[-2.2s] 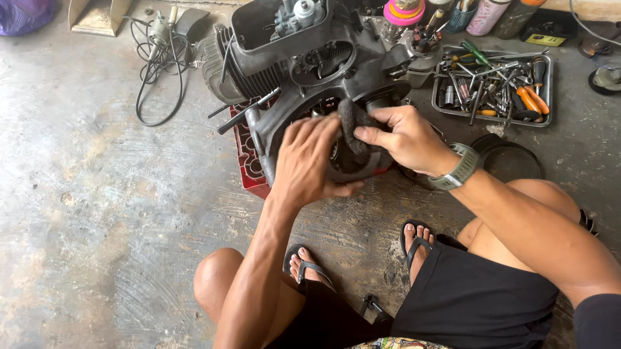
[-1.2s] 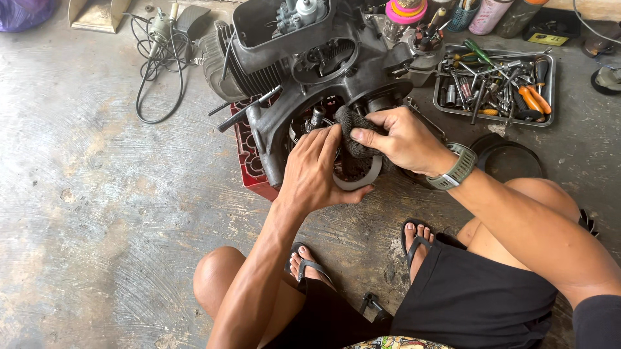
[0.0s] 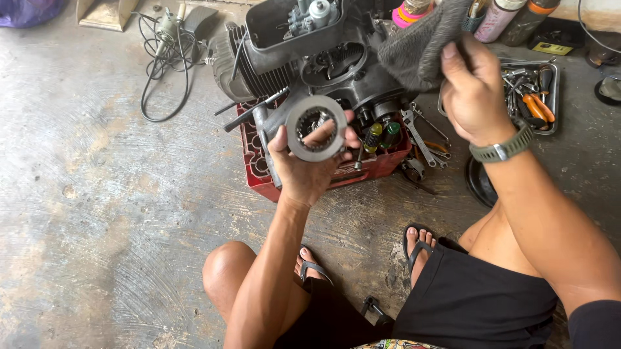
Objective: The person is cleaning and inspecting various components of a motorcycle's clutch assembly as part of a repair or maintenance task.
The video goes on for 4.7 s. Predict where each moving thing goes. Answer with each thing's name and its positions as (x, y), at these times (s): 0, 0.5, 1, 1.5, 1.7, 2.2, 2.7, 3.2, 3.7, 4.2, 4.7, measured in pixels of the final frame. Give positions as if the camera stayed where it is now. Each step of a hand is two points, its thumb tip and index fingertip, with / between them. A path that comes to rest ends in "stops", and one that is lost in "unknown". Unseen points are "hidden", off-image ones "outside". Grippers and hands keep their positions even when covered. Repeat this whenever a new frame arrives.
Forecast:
dark gray cleaning rag: (419, 46) (406, 71) (397, 76) stops
toothed steel clutch plate: (316, 128) (289, 108) (310, 113) (323, 116) (328, 108) (352, 96) (358, 97) (336, 126) (321, 145) (324, 143) (327, 141)
clutch hub with splined center gear: (322, 130) (322, 130) hidden hidden hidden (318, 130) (318, 129) (313, 132) (323, 146) stops
left hand: (282, 128)/(352, 115) (264, 113)/(292, 93) (286, 114)/(320, 99) (301, 113)/(328, 102) (282, 106)/(312, 95) (311, 130)/(297, 135) (305, 136)/(311, 132) (297, 148)/(301, 123) (284, 146)/(301, 127) (295, 142)/(307, 123) (302, 144)/(308, 125)
right hand: (444, 49)/(430, 42) (386, 86)/(382, 61) (356, 115)/(359, 53) (328, 158)/(311, 87) (325, 146)/(316, 75) (345, 133)/(345, 59) (350, 134)/(351, 62) (335, 167)/(328, 89) (326, 180)/(309, 120) (328, 180)/(311, 120) (338, 181)/(314, 116)

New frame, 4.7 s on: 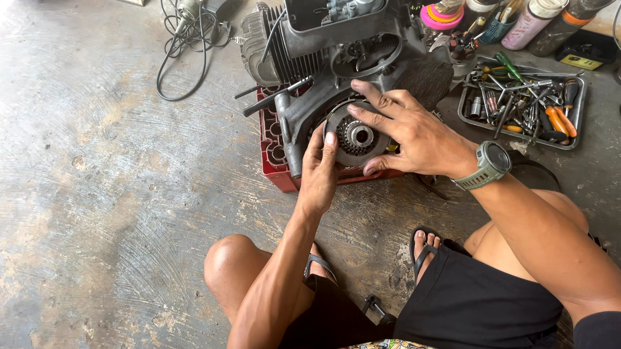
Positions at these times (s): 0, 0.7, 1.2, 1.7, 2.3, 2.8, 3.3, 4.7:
toothed steel clutch plate: (356, 134) (355, 130) (356, 130) (319, 108) (294, 115) (296, 119) (296, 118) hidden
clutch hub with splined center gear: (356, 135) (357, 131) (358, 131) (321, 108) (296, 113) (298, 117) (298, 117) (350, 128)
dark segmented clutch friction plate: hidden hidden hidden (339, 142) (339, 142) (338, 139) (342, 119) (350, 124)
left hand: (329, 135)/(336, 117) (335, 137)/(336, 116) (336, 137)/(336, 116) (301, 121)/(302, 102) (277, 128)/(274, 109) (279, 132)/(275, 114) (279, 131)/(276, 114) (312, 128)/(323, 114)
right hand: (364, 176)/(348, 107) (370, 145)/(350, 108) (373, 143)/(351, 107) (349, 126)/(341, 83) (351, 130)/(361, 135) (347, 130)/(357, 124) (348, 121)/(351, 115) (378, 105)/(378, 103)

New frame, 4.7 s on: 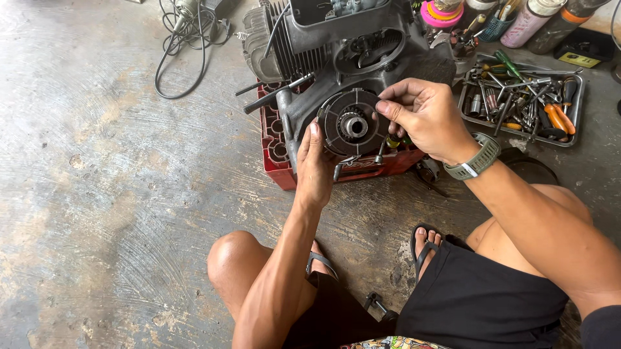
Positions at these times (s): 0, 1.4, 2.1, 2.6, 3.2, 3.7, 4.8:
left hand: (314, 126)/(325, 111) (323, 130)/(332, 108) (322, 129)/(330, 106) (319, 131)/(330, 109) (328, 131)/(331, 111) (327, 135)/(327, 115) (329, 138)/(325, 112)
right hand: (381, 102)/(381, 100) (373, 155)/(359, 92) (361, 166)/(357, 87) (379, 133)/(374, 81) (376, 121)/(370, 93) (375, 121)/(371, 94) (378, 115)/(373, 97)

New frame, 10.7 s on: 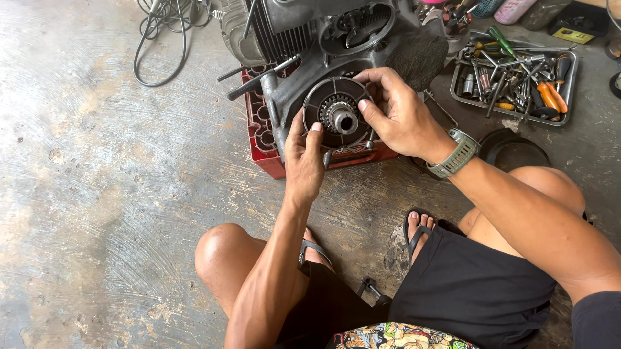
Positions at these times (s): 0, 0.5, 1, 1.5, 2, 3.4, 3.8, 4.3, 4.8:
clutch hub with splined center gear: (339, 114) (339, 115) (338, 116) (338, 117) (328, 113) (282, 111) (283, 112) (308, 112) (337, 112)
dark segmented clutch friction plate: (338, 112) (337, 113) (337, 114) (336, 115) (326, 113) (281, 115) (282, 115) (306, 114) (332, 113)
toothed steel clutch plate: hidden hidden hidden hidden hidden (331, 122) (329, 118) (369, 84) (345, 109)
left hand: (315, 124)/(313, 100) (314, 124)/(312, 100) (311, 123)/(311, 101) (314, 124)/(318, 105) (304, 122)/(309, 107) (259, 123)/(266, 114) (260, 124)/(267, 116) (284, 121)/(293, 113) (310, 123)/(315, 107)
right hand: (366, 103)/(358, 78) (365, 99)/(354, 79) (363, 100)/(356, 80) (357, 104)/(354, 82) (346, 102)/(342, 82) (342, 129)/(338, 121) (350, 136)/(338, 118) (382, 124)/(377, 104) (364, 142)/(357, 123)

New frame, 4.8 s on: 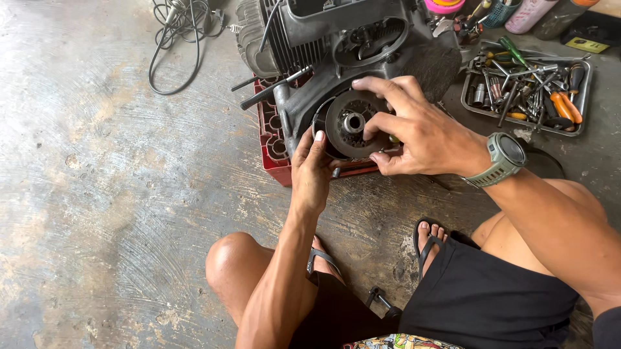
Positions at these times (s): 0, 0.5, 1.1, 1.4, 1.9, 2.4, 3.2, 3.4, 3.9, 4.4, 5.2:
clutch hub with splined center gear: (349, 124) (348, 125) (350, 129) (351, 130) (350, 130) (351, 129) (351, 128) (350, 128) (351, 131) (348, 135) (346, 138)
toothed steel clutch plate: (358, 123) (351, 125) (349, 130) (348, 130) (349, 129) (350, 128) (349, 127) (348, 127) (350, 131) (347, 133) (347, 138)
left hand: (322, 135)/(327, 119) (321, 139)/(325, 123) (320, 142)/(328, 124) (317, 143)/(328, 122) (324, 140)/(326, 122) (329, 142)/(329, 124) (331, 143)/(328, 125) (330, 140)/(331, 125) (314, 136)/(332, 130) (310, 134)/(328, 129) (313, 132)/(327, 136)
right hand: (376, 155)/(370, 137) (367, 155)/(370, 136) (364, 149)/(362, 113) (362, 150)/(351, 107) (362, 149)/(352, 105) (372, 136)/(350, 101) (373, 131)/(345, 102) (366, 140)/(345, 103) (369, 142)/(344, 108) (374, 144)/(351, 97) (368, 135)/(352, 110)

